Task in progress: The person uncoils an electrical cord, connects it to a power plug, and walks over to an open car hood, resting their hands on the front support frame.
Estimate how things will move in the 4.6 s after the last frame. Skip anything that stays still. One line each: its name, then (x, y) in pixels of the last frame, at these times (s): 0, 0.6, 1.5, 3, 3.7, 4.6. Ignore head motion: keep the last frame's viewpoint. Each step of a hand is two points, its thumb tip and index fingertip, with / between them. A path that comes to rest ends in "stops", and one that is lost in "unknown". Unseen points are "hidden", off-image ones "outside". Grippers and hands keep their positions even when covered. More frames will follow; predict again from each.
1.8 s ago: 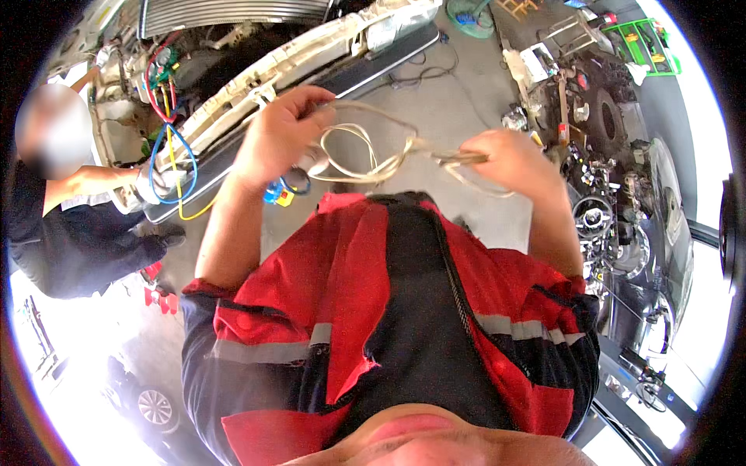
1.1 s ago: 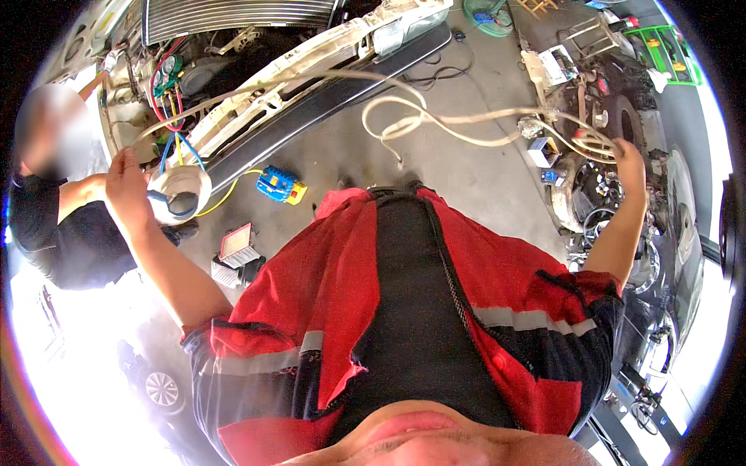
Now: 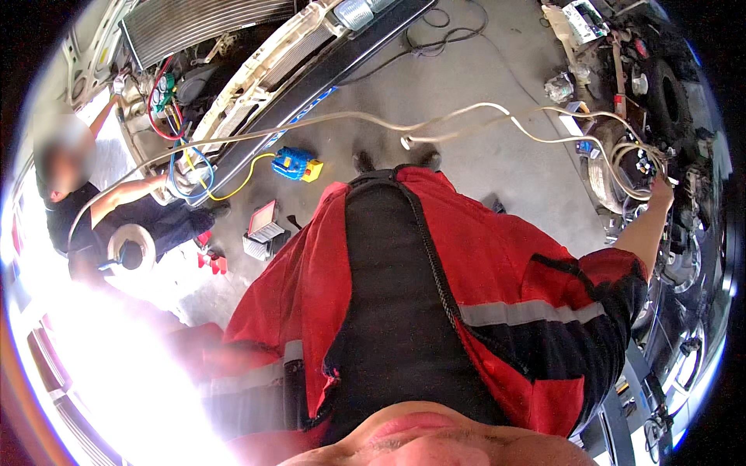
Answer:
white electrical cord: (408, 126) (429, 144) (278, 140) (300, 61) (463, 90) (547, 31)
round white work lamp: (131, 250) (113, 277) (141, 180) hidden hidden hidden
left hand: (80, 226)/(85, 223) (70, 243)/(72, 239) (116, 160)/(113, 162) (220, 68)/(219, 58) (400, 83)/(395, 83) (515, 8)/(518, 17)
right hand: (657, 168)/(656, 170) (593, 120)/(591, 126) (562, 135)/(570, 132) (472, 78)/(491, 81) (548, 148)/(552, 124) (607, 39)/(596, 33)

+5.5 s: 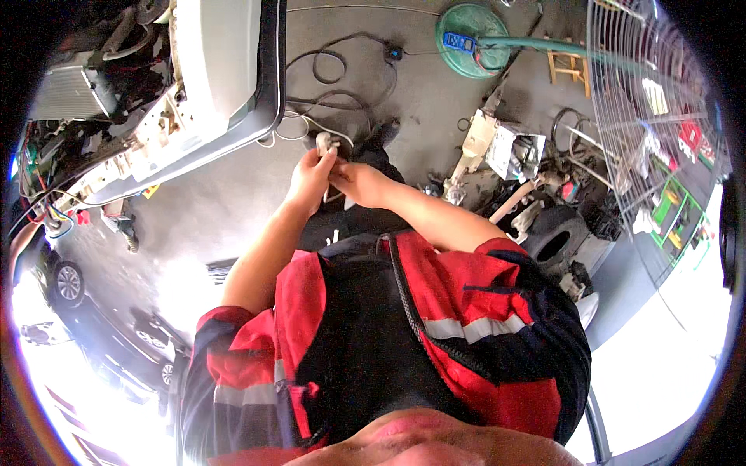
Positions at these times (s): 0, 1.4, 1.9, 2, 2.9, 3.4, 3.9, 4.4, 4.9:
white electrical cord: (297, 126) (309, 103) (311, 94) (309, 93) stops
black extension socket: (394, 52) (374, 84) (374, 95) (374, 94) (371, 102) (373, 103) (372, 106) (371, 101) (395, 91)
black power plug with cable: hidden (364, 101) (368, 118) (368, 116) (369, 128) (365, 128) (366, 138) (367, 123) (327, 129)
left hand: (333, 147)/(337, 153) (359, 164)/(354, 161) (374, 123)/(362, 115) (374, 121)/(363, 113) (378, 128)/(369, 128) (369, 123)/(363, 126) (362, 117)/(370, 120) (373, 124)/(368, 120) (323, 123)/(324, 123)
right hand: (332, 169)/(331, 169) (372, 85)/(370, 89) (376, 110)/(379, 109) (375, 108)/(380, 107) (382, 119)/(382, 120) (381, 114)/(383, 118) (379, 116)/(380, 125) (378, 122)/(378, 116) (403, 104)/(402, 102)

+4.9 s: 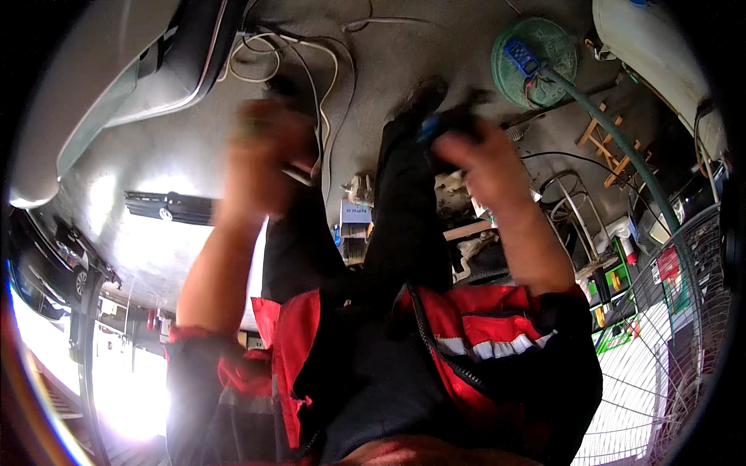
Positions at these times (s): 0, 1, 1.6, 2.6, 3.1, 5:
white electrical cord: (277, 47) (278, 46) (274, 47) (297, 65) (240, 104) hidden
black extension socket: (449, 128) (421, 158) (406, 163) (444, 47) hidden hidden
black power plug with cable: (291, 134) (390, 84) (390, 84) hidden hidden hidden
left hand: (288, 124)/(290, 120) (412, 200)/(383, 163) (409, 223)/(380, 150) (240, 220)/(234, 212) (301, 305)/(300, 298) (66, 260)/(72, 253)
right hand: (446, 151)/(440, 135) (408, 188)/(411, 153) (385, 193)/(391, 163) (420, 94)/(428, 90) (389, 112)/(399, 91) unknown

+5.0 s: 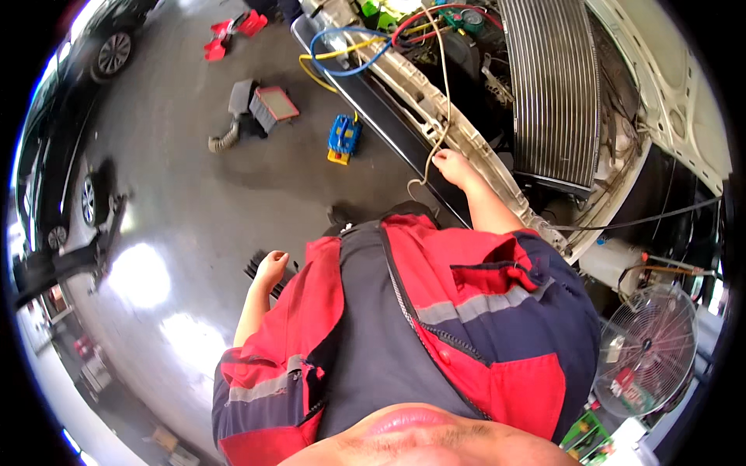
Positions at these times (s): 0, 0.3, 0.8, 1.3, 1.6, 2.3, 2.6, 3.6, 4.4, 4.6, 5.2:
white electrical cord: (429, 165) (432, 169) (444, 162) (419, 153) (386, 139) (384, 150) stops
left hand: (285, 253)/(282, 254) (247, 177)/(243, 180) (269, 153)/(267, 151) (253, 90)/(250, 90) (266, 86)/(266, 85) (273, 99)/(271, 98) (282, 83)/(280, 85) unknown
right hand: (432, 157)/(435, 157) (429, 160)/(432, 164) (438, 150)/(441, 162) (417, 117)/(419, 125) (392, 117)/(395, 122) (402, 162)/(407, 170) (405, 163)/(409, 172) (402, 167)/(405, 176) (410, 155)/(409, 167) (407, 162)/(410, 171) (402, 159)/(405, 168)

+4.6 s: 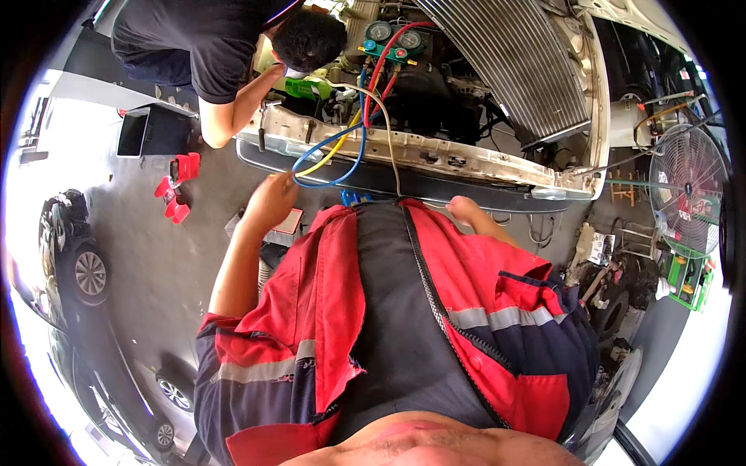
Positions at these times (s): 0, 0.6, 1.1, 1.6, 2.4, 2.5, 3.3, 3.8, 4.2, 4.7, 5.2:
left hand: (292, 189)/(291, 179) (299, 231)/(297, 227) (298, 239)/(297, 235) (304, 228)/(302, 223) (304, 240)/(303, 238) (304, 245)/(302, 241) (285, 239)/(284, 235) (323, 277)/(321, 274) (322, 264)/(319, 258) (334, 268)/(326, 259) (335, 267)/(329, 258)
right hand: (443, 207)/(449, 209) (439, 208)/(444, 211) (438, 212)/(443, 216) (434, 210)/(440, 214) (436, 218)/(440, 219) (434, 223)/(438, 225) (422, 240)/(426, 240) (448, 263)/(451, 262) (458, 241)/(460, 241) (470, 265)/(472, 262) (457, 254)/(460, 253)

